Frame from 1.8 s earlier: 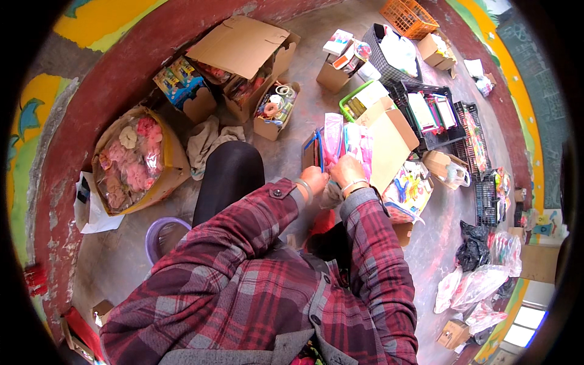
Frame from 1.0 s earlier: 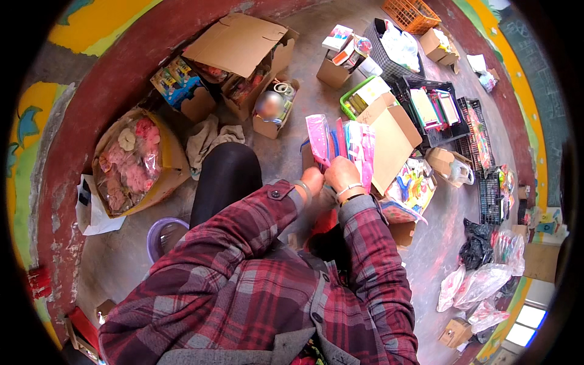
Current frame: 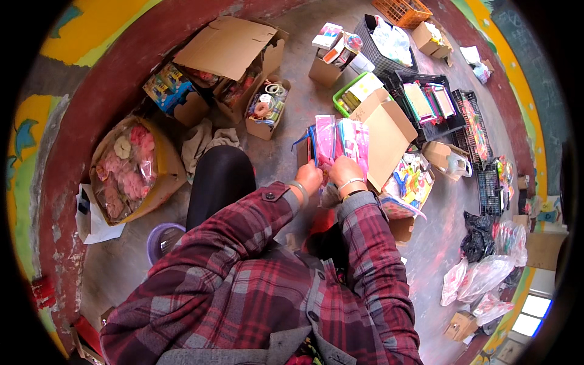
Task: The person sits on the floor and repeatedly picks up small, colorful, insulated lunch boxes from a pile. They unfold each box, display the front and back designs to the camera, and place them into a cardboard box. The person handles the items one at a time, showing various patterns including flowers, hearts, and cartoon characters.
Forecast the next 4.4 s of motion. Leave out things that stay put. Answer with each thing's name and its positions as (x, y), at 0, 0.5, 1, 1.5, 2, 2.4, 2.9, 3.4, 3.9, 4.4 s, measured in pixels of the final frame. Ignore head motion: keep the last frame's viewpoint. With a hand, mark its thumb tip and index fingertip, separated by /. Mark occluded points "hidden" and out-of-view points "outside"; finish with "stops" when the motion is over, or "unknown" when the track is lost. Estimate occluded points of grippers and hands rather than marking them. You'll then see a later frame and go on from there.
strawberry-print pouch with blue trim: (400, 208) (400, 208) (400, 208) (392, 211) (390, 222) (422, 236) (432, 245) (361, 261) (361, 254) (352, 251)
pink plastic-wrapped pouch: (325, 143) (342, 160) stops
gray wiping rag: (330, 194) (369, 194) (401, 262) (394, 224) (409, 244) (421, 263) (412, 301) (408, 287) (329, 210) (397, 225)
left hand: (318, 168)/(315, 166) (322, 161)/(318, 154) (315, 166)/(318, 163) (297, 162)/(301, 162) (296, 163)/(301, 164) (298, 157)/(304, 157) (359, 189)/(371, 191) (332, 230)/(343, 222) (309, 208)/(327, 199) (315, 216)/(329, 204)
right hand: (335, 169)/(337, 167) (379, 170)/(381, 165) (415, 253)/(415, 243) (405, 211)/(410, 197) (402, 226)/(401, 223) (437, 256)/(438, 253) (437, 285)/(433, 281) (435, 269)/(433, 263) (304, 236)/(312, 217) (380, 241)/(391, 230)

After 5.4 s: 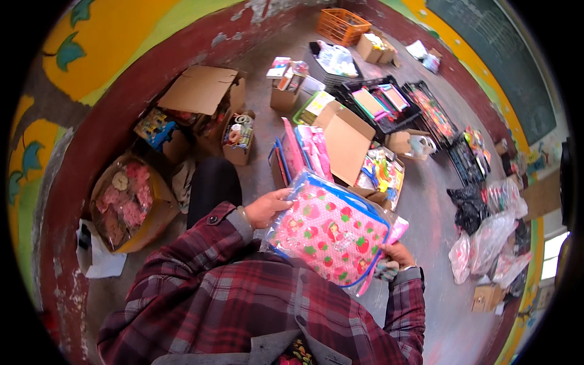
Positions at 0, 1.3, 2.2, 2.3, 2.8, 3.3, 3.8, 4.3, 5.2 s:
strawberry-print pouch with blue trim: (330, 230) (312, 168) (287, 155) (285, 157) (283, 161) (291, 152) (290, 169) (291, 180) (269, 125)
pink plastic-wrapped pouch: (292, 148) (292, 148) (292, 148) (292, 148) (292, 148) (292, 148) (292, 148) (297, 164) (278, 109)
cardboard box of upright pouches: (299, 157) (299, 157) (299, 157) (299, 157) (299, 157) (299, 157) (297, 162) (298, 170) (279, 118)
gray wiping rag: (387, 269) (339, 201) (297, 188) (295, 191) (293, 196) (301, 182) (346, 182) (336, 178) (328, 167)
left hand: (293, 202)/(303, 193) (287, 180)/(286, 182) (288, 181)/(284, 182) (290, 181)/(286, 182) (287, 181)/(283, 182) (288, 173)/(289, 180) (283, 186)/(279, 191) (285, 187)/(283, 187) (262, 149)/(265, 146)
right hand: (382, 245)/(376, 236) (323, 166)/(328, 166) (291, 162)/(295, 161) (290, 161)/(293, 162) (290, 166)/(291, 167) (293, 161)/(301, 157) (359, 154)/(352, 157) (345, 151)/(339, 154) (332, 147)/(328, 150)

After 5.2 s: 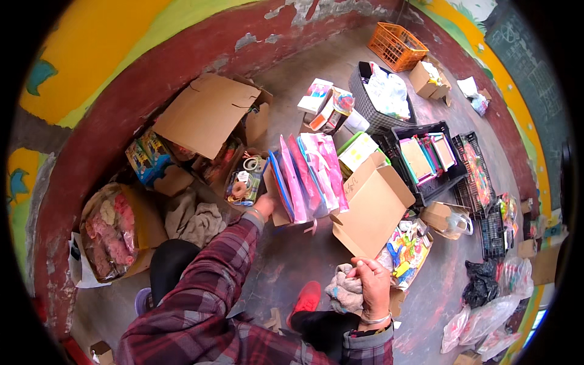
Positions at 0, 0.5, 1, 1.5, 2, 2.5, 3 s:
strawberry-print pouch with blue trim: (290, 181) (288, 164) (279, 131) (286, 129) (290, 144) stops
pink plastic-wrapped pouch: (304, 176) (301, 163) (284, 121) (291, 120) (295, 136) stops
cardboard box of upright pouches: (304, 184) (304, 175) (283, 134) (285, 136) (288, 151) stops
gray wiping rag: (345, 287) (339, 291) (339, 292) (335, 301) (333, 320) (415, 347) outside
left hand: (278, 200)/(283, 196) (278, 170)/(277, 168) (275, 159)/(271, 157) (280, 157)/(274, 151) (283, 227)/(284, 233) (294, 252)/(301, 258) unknown
right hand: (360, 262)/(353, 261) (349, 266)/(343, 264) (350, 266)/(342, 265) (337, 275)/(331, 273) (346, 290)/(342, 284) (438, 346)/(439, 339) outside

